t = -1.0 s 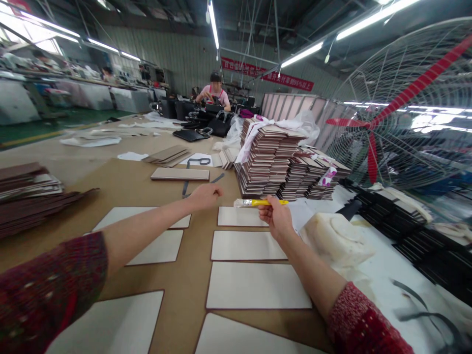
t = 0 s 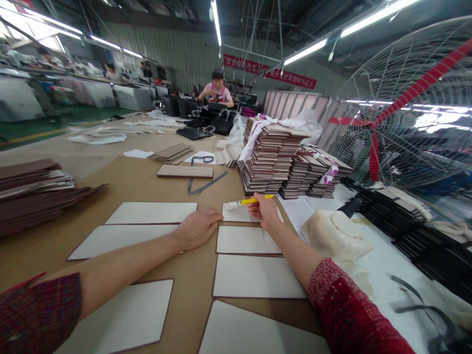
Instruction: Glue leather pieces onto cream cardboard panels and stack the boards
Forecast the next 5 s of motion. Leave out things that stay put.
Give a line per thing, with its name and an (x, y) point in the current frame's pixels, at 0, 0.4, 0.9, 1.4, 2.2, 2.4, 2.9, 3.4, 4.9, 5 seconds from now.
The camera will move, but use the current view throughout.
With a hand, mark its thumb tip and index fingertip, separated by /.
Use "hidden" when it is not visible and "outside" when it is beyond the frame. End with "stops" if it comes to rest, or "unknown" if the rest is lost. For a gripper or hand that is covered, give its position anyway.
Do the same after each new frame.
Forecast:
yellow-handled glue brush: (250, 202) (260, 201) (282, 203) (289, 199) (257, 205) (270, 205) (290, 206) hidden (280, 205) (275, 205)
right hand: (254, 192)/(252, 198) (263, 193)/(261, 197) (282, 194)/(282, 201) (288, 192)/(286, 196) (257, 196)/(254, 204) (271, 197)/(269, 205) (290, 199)/(287, 210) unknown

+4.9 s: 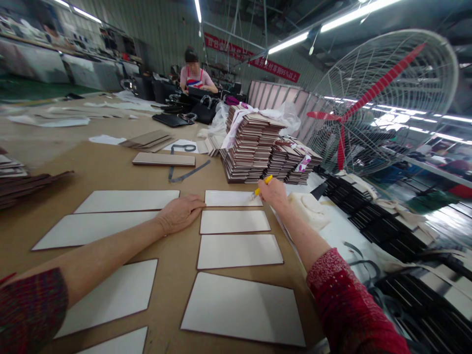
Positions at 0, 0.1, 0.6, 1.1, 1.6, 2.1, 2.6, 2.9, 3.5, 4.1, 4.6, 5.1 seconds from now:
yellow-handled glue brush: (260, 190) (255, 190) (250, 190) (262, 191) (234, 207) (238, 209) (263, 210) (277, 210) (261, 209) (231, 218) (259, 216) (281, 217)
left hand: (200, 208)/(206, 207) (201, 208)/(206, 207) (201, 208)/(206, 208) (194, 218)/(203, 215) (190, 237)/(203, 232) (190, 238)/(203, 231) (189, 239)/(203, 230) (190, 240)/(203, 231) (190, 238)/(203, 230) (189, 241)/(202, 237) stops
right hand: (260, 181)/(259, 190) (256, 181)/(255, 190) (249, 181)/(250, 189) (265, 185)/(262, 188) (237, 201)/(234, 203) (238, 204)/(237, 207) unknown

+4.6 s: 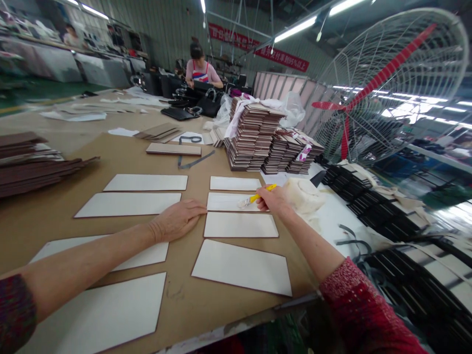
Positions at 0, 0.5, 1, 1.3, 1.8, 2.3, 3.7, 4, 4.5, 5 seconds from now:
yellow-handled glue brush: (258, 197) (279, 198) (239, 195) (241, 194) (276, 196) (238, 208) (290, 214) (261, 211) (236, 218) (269, 220)
left hand: (198, 216)/(208, 213) (198, 216)/(208, 213) (198, 215)/(208, 213) (199, 216)/(208, 214) (201, 220)/(208, 220) (196, 241)/(210, 234) (197, 243)/(208, 237) stops
right hand: (256, 191)/(257, 194) (279, 193)/(277, 198) (238, 188)/(238, 193) (239, 187)/(239, 191) (276, 190)/(273, 193) (241, 200)/(238, 204) (288, 210)/(287, 213) (261, 205)/(259, 209) (236, 210)/(235, 215) (269, 214)/(268, 218)

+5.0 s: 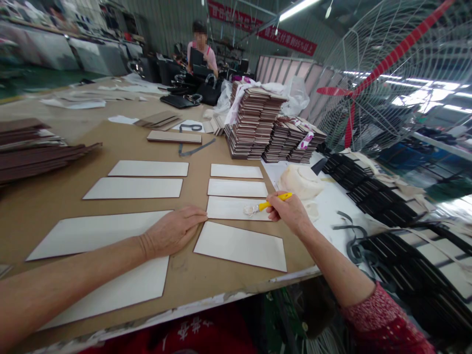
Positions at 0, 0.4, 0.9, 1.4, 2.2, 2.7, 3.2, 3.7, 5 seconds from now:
yellow-handled glue brush: (268, 204) (294, 203) (252, 202) (285, 198) (255, 231) (242, 237) (285, 238) (317, 241) (281, 252)
left hand: (195, 223)/(208, 219) (195, 224)/(207, 219) (196, 223)/(208, 219) (199, 222)/(208, 217) (205, 266)/(208, 266) (207, 266)/(207, 268) (204, 267)/(206, 270) (202, 268)/(206, 271) (201, 268)/(202, 272)
right hand: (267, 198)/(267, 202) (292, 198)/(291, 202) (251, 195)/(249, 200) (282, 192)/(281, 195) (259, 220)/(254, 226) (242, 227)/(241, 235) (283, 229)/(282, 237) (312, 232)/(312, 241) (278, 242)/(278, 251)

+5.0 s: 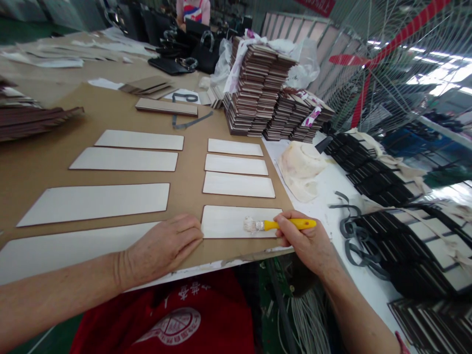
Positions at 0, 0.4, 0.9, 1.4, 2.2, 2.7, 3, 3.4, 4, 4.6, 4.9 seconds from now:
yellow-handled glue brush: (280, 225) (320, 228) (282, 232) (262, 184) (149, 110) (126, 113) (130, 117) (154, 119) (185, 121) (140, 112) (115, 118)
left hand: (199, 238)/(201, 242) (196, 239)/(201, 243) (198, 238)/(201, 242) (156, 206)/(166, 203) (93, 143)/(109, 144) (95, 144)/(107, 141) (94, 144)/(106, 142) (94, 144)/(107, 142) (94, 145)/(107, 142) (94, 145)/(106, 142) (88, 145)/(99, 142)
right hand: (277, 216)/(276, 225) (315, 220)/(312, 228) (276, 226)/(273, 236) (263, 171)/(258, 176) (146, 99)/(149, 106) (126, 106)/(127, 110) (128, 110)/(128, 114) (146, 107)/(151, 117) (185, 116)/(185, 117) (139, 109)/(139, 110) (113, 110)/(114, 114)

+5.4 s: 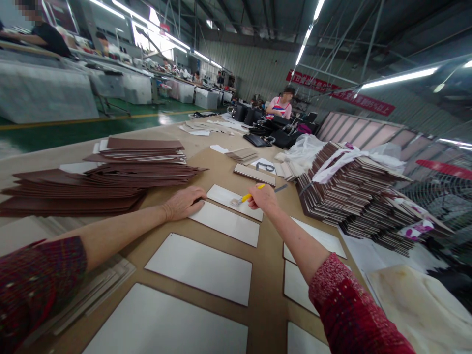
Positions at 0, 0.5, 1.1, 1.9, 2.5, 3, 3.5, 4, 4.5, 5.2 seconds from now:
yellow-handled glue brush: (249, 196) (275, 204) (252, 193) (224, 201) (245, 212) (275, 222) (246, 212) (215, 196) (242, 210) (272, 216)
left hand: (204, 202)/(207, 200) (204, 203)/(207, 201) (201, 199)/(206, 199) (189, 217)/(195, 216) (189, 217)/(193, 218) (189, 218)/(192, 219) (188, 217)/(192, 219) (188, 217)/(192, 219) (188, 218)/(191, 220) (182, 221)/(189, 221)
right hand: (249, 192)/(249, 194) (275, 201)/(275, 203) (254, 188)/(252, 190) (225, 194)/(222, 197) (246, 207)/(245, 210) (276, 218)/(274, 222) (246, 207)/(246, 213) (215, 191)/(214, 195) (243, 205)/(243, 209) (273, 210)/(269, 213)

